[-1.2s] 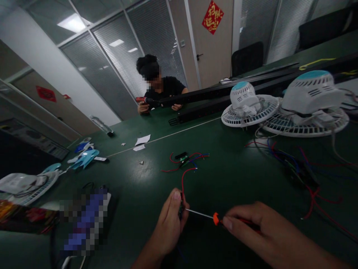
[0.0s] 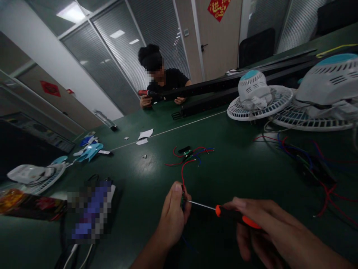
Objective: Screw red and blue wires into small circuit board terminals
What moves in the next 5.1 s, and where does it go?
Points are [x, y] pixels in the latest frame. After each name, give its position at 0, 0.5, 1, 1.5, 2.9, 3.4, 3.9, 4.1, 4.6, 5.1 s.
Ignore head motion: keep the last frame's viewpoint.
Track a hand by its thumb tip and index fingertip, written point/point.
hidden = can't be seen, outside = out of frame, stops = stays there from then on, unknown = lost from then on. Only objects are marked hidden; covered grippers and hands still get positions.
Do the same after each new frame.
orange and black screwdriver: [223, 212] [224, 213] [224, 213] [224, 214] [245, 184] [246, 188] [247, 191] [213, 186] stops
small circuit board with red and blue wires: [183, 201] [184, 202] [184, 202] [185, 202] [204, 195] [210, 196] [212, 197] stops
left hand: [185, 183]/[190, 195] [185, 184]/[189, 197] [185, 184]/[191, 197] [185, 184]/[191, 197] [212, 210]/[206, 186] [207, 202]/[211, 197] stops
right hand: [235, 199]/[228, 219] [229, 214]/[252, 248] [230, 216]/[250, 244] [230, 216]/[250, 244] [248, 171]/[252, 177] unknown

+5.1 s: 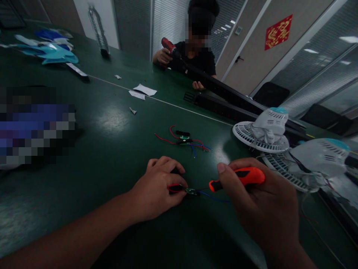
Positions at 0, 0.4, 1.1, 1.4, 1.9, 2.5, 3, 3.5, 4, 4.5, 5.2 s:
orange and black screwdriver: [220, 184] [221, 184] [214, 179] [217, 172] [209, 168] [209, 170] stops
right hand: [226, 167]/[230, 182] [225, 166]/[229, 181] [205, 167]/[219, 170] [207, 154]/[229, 182] [207, 157]/[213, 170] [208, 155]/[214, 165] [208, 159]/[214, 166] [211, 162]/[217, 170] [210, 163]/[215, 168] [210, 164]/[215, 171] [207, 148]/[215, 166]

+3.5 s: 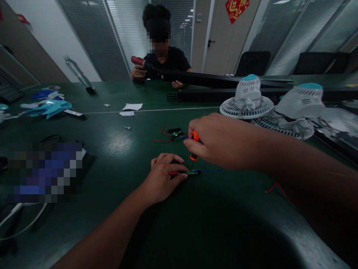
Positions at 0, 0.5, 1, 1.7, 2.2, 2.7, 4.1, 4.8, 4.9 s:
right hand: [192, 142]/[201, 147] [191, 143]/[199, 147] [191, 144]/[199, 149] [181, 133]/[197, 145] [189, 137]/[194, 144] [192, 138]/[196, 145] [193, 143]/[196, 148] stops

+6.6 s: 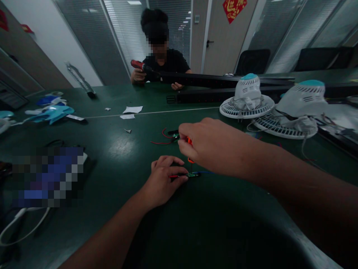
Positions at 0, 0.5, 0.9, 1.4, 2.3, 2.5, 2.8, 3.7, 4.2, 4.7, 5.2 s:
right hand: [186, 142]/[189, 148] [188, 143]/[189, 147] [190, 144]/[191, 147] [190, 145]/[190, 147] [177, 141]/[192, 153] [180, 141]/[191, 149] [187, 143]/[186, 145] [190, 146]/[188, 147] [191, 146]/[188, 145] [190, 148]/[188, 148] [181, 140]/[186, 144]

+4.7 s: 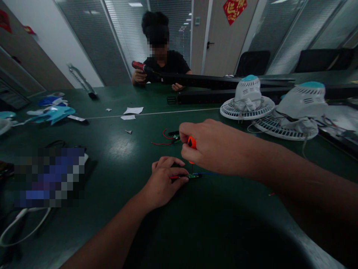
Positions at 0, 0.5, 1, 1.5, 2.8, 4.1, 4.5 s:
right hand: [191, 149]/[189, 149] [182, 142]/[187, 145] [188, 144]/[186, 145] [188, 145]/[185, 144] [173, 141]/[188, 151] [186, 149]/[183, 145] [187, 149]/[183, 143]

